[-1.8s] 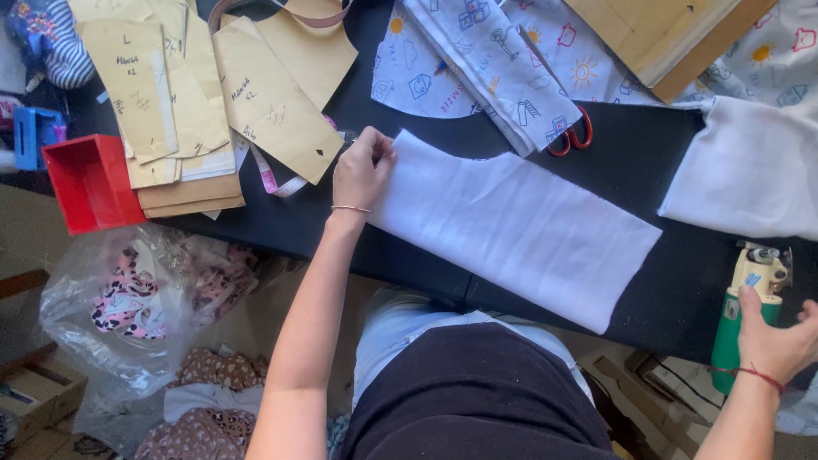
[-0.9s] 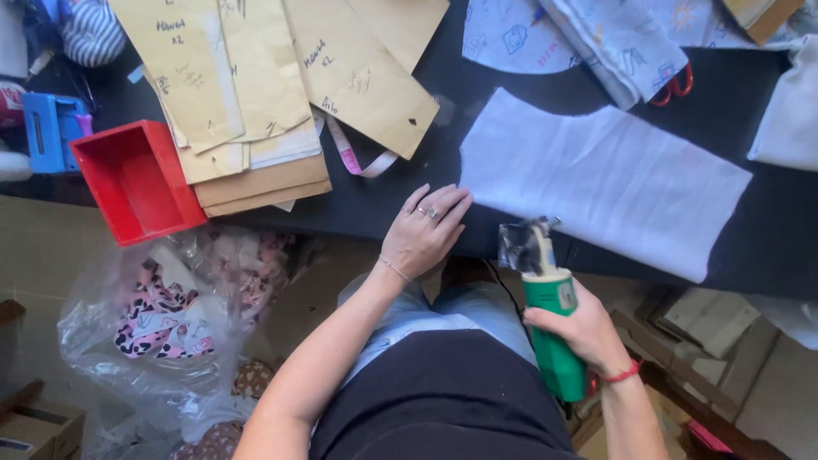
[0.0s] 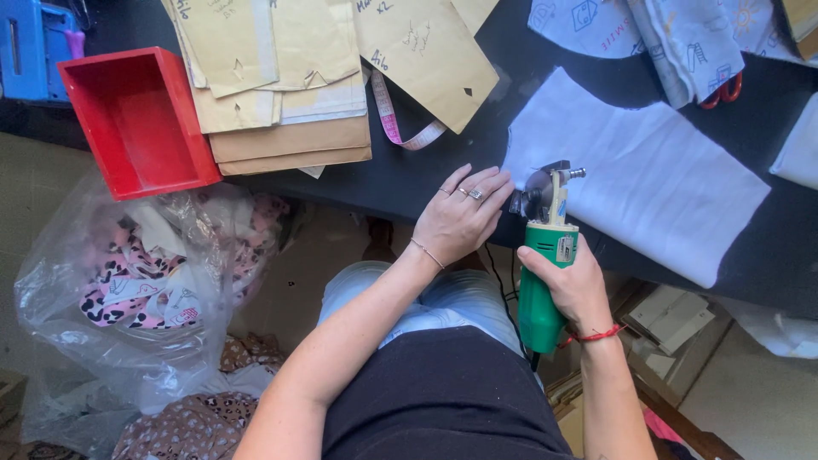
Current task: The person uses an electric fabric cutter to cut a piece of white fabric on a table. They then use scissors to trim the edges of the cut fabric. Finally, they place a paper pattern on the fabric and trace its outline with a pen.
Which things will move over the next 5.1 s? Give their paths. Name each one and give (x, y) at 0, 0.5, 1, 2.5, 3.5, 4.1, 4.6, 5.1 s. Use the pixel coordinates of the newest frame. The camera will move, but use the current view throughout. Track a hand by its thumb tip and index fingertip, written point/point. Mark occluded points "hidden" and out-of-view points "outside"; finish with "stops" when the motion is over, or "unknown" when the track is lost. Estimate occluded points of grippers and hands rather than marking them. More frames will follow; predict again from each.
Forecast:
green electric fabric cutter: (547, 256) (566, 236) (587, 201) (656, 218) outside stops
white cut fabric piece: (633, 176) (640, 174) (649, 159) (625, 178) stops
printed cut fabric piece: (688, 45) (688, 45) (688, 45) (688, 45) outside outside (755, 102) (657, 171)
left hand: (502, 206)/(513, 182) (502, 205)/(513, 180) (504, 204)/(510, 192) (236, 268)/(239, 240) outside outside outside (616, 134)/(599, 116)
right hand: (511, 250)/(545, 249) (525, 233)/(558, 225) (547, 213)/(574, 179) (638, 226)/(675, 207) outside (740, 70)/(757, 49) outside (797, 187)/(789, 175)

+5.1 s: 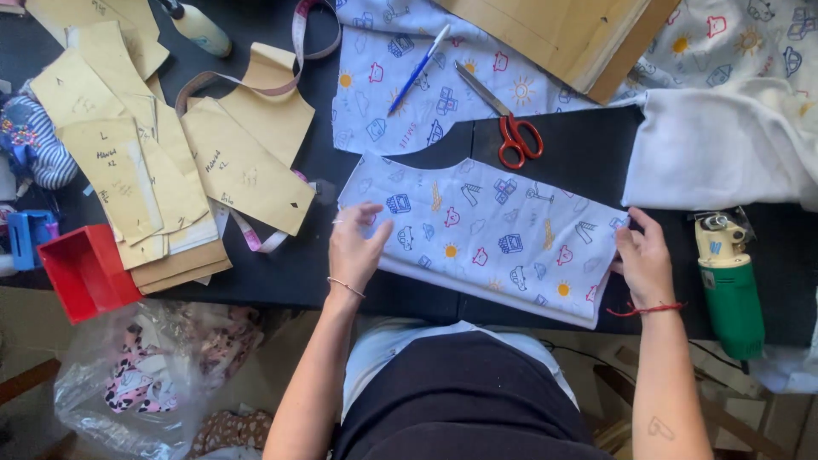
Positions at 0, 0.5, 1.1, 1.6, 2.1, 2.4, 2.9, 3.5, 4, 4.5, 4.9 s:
white cut fabric piece: (473, 289) (473, 289) (422, 284) (385, 252) (392, 247) stops
printed cut fabric piece: (486, 233) (491, 238) (454, 233) (439, 205) (445, 201) stops
blue pen with white cap: (419, 70) (419, 70) (419, 70) (419, 70) (390, 103) (437, 137) (510, 230) (510, 235) (517, 239) (556, 194) (550, 275)
thin roll of masking tape: hidden hidden hidden hidden hidden hidden hidden hidden hidden (231, 203) (397, 264)
paper sleeve pattern: (245, 166) (245, 166) (245, 166) (245, 166) (245, 166) (209, 156) (230, 157) (243, 152) stops
left hand: (390, 222)/(382, 209) (360, 226)/(343, 223) (364, 232)/(351, 232) (403, 311)/(412, 295) (317, 258)/(301, 239) (247, 237)/(225, 215) (277, 231)/(287, 235) (155, 260)/(144, 229) (205, 208)/(202, 207) (236, 221)/(226, 214) (378, 294)/(379, 286)
right hand: (622, 225)/(631, 210) (613, 272)/(629, 238) (478, 280)/(486, 234) (490, 186)/(480, 187) (394, 93)/(385, 99) (424, 136)/(416, 113) (467, 212)/(468, 206) (462, 217)/(465, 212) (469, 227)/(471, 214) (503, 214)/(493, 215) (432, 276)/(461, 271)

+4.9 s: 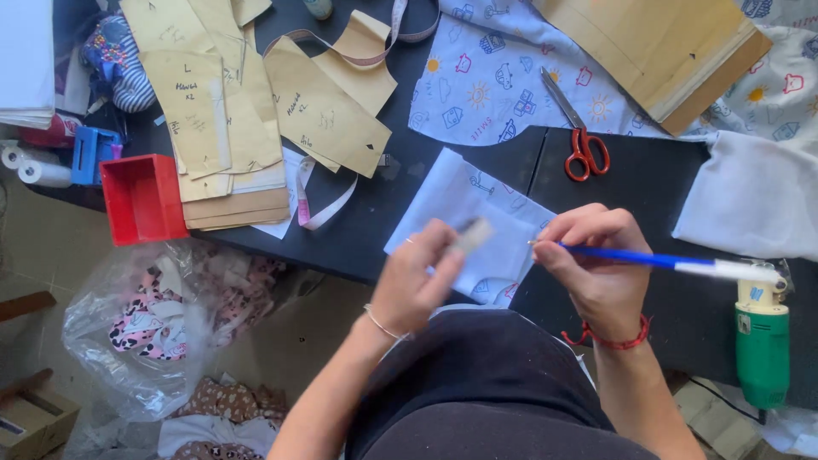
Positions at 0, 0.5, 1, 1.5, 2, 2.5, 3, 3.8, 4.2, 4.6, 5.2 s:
white cut fabric piece: (470, 217) (470, 217) (470, 217) (470, 217) (470, 217) (470, 217) (475, 222) (445, 219) (435, 242) (139, 26) (170, 51)
printed cut fabric piece: (504, 197) (504, 197) (504, 197) (504, 197) (504, 197) (504, 197) (493, 184) (485, 187) (478, 189) outside outside
blue pen with white cap: (652, 259) (652, 271) (646, 265) (644, 261) (579, 303) (528, 292) (508, 243) (556, 232) (587, 226) (538, 237) (552, 265)
thin roll of masking tape: (470, 238) (510, 273) (507, 270) (509, 266) (485, 245) (448, 241) (333, 209) stops
left hand: (463, 256)/(460, 250) (508, 292)/(500, 291) (507, 288)/(500, 287) (506, 285)/(499, 285) (484, 258)/(487, 260) (482, 243)/(475, 245) (355, 225)/(350, 199) (437, 217)/(410, 199) (416, 232)/(408, 219) (159, 92)/(154, 97) (460, 124)/(463, 94)
right hand: (534, 242)/(564, 242) (537, 246)/(535, 276) (522, 240)/(526, 276) (532, 229)/(534, 266) (518, 241)/(510, 221) (498, 235)/(497, 246) (512, 236)/(501, 233) (488, 196)/(500, 187) (559, 208)/(570, 206) (534, 232)/(549, 234) (613, 202)/(627, 191)

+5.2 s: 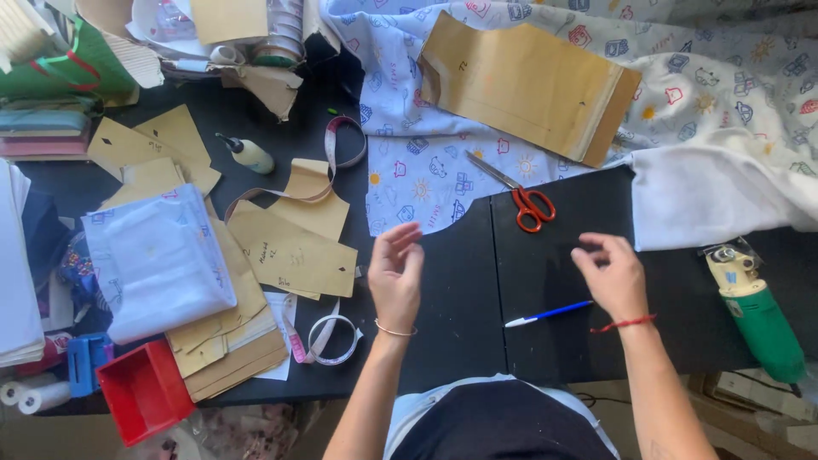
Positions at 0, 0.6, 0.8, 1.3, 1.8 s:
green electric fabric cutter: (757, 313) (757, 313) (757, 313) (757, 313) (740, 293)
stack of large T2 paper patterns: (527, 89) (548, 87) (520, 200) (248, 282) (273, 292)
left hand: (418, 248)/(411, 226) (523, 319)/(514, 291) (504, 298)/(470, 238) (236, 301)/(176, 301) (493, 217)/(524, 194)
right hand: (576, 251)/(582, 237) (602, 149)/(603, 136) (544, 258)/(538, 223) (649, 280)/(668, 255) (718, 313)/(754, 289)

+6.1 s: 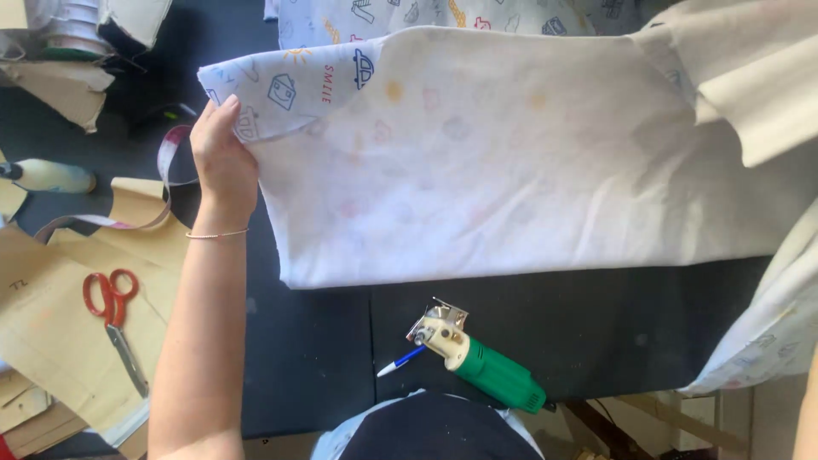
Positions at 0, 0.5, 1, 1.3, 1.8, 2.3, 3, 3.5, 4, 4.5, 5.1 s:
large printed fabric sheet with white back: (524, 153) (512, 139) (525, 155) (518, 180) (516, 223) (507, 238) (521, 241) (510, 207) (498, 168) (495, 187) (492, 190)
left hand: (227, 90)/(248, 80) (298, 115)/(264, 79) (300, 259)/(298, 272) (235, 303)/(233, 312) (281, 377)/(264, 368) (287, 405)/(283, 419) (275, 379)/(275, 386) unknown

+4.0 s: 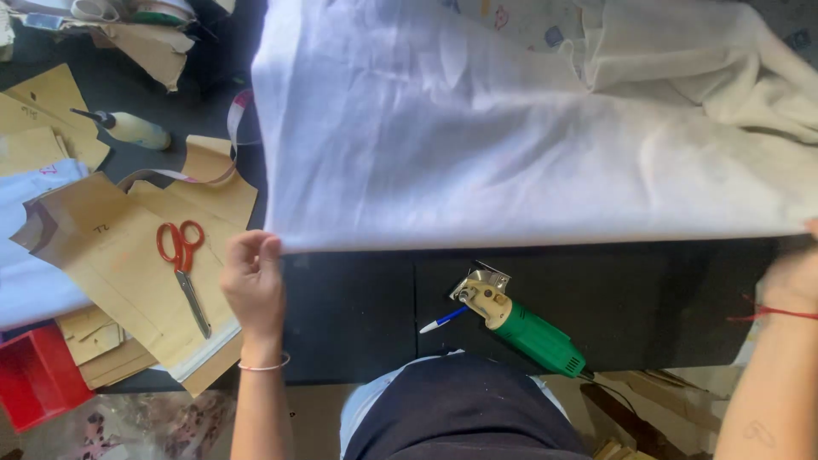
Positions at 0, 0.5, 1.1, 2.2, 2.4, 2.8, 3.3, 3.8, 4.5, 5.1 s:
large printed fabric sheet with white back: (537, 128) (530, 153) (528, 153) (534, 149) (529, 146) (518, 167) (536, 173) (539, 191) (523, 135) (515, 141)
left hand: (273, 240)/(270, 241) (301, 259)/(288, 253) (307, 225)/(299, 230) (308, 250)/(296, 276) (295, 248)/(290, 272) (285, 287)/(286, 282) (319, 298)/(317, 310) (293, 326)/(288, 316) (369, 18)/(368, 11) (304, 38)/(286, 33)
right hand: (805, 220)/(804, 197) (695, 266)/(703, 268) (699, 249)/(715, 240) (641, 241)/(647, 240) (652, 238)/(655, 236) (762, 286)/(764, 290) (710, 265)/(710, 281) (736, 316)/(758, 301) (659, 1)/outside (673, 8)/outside

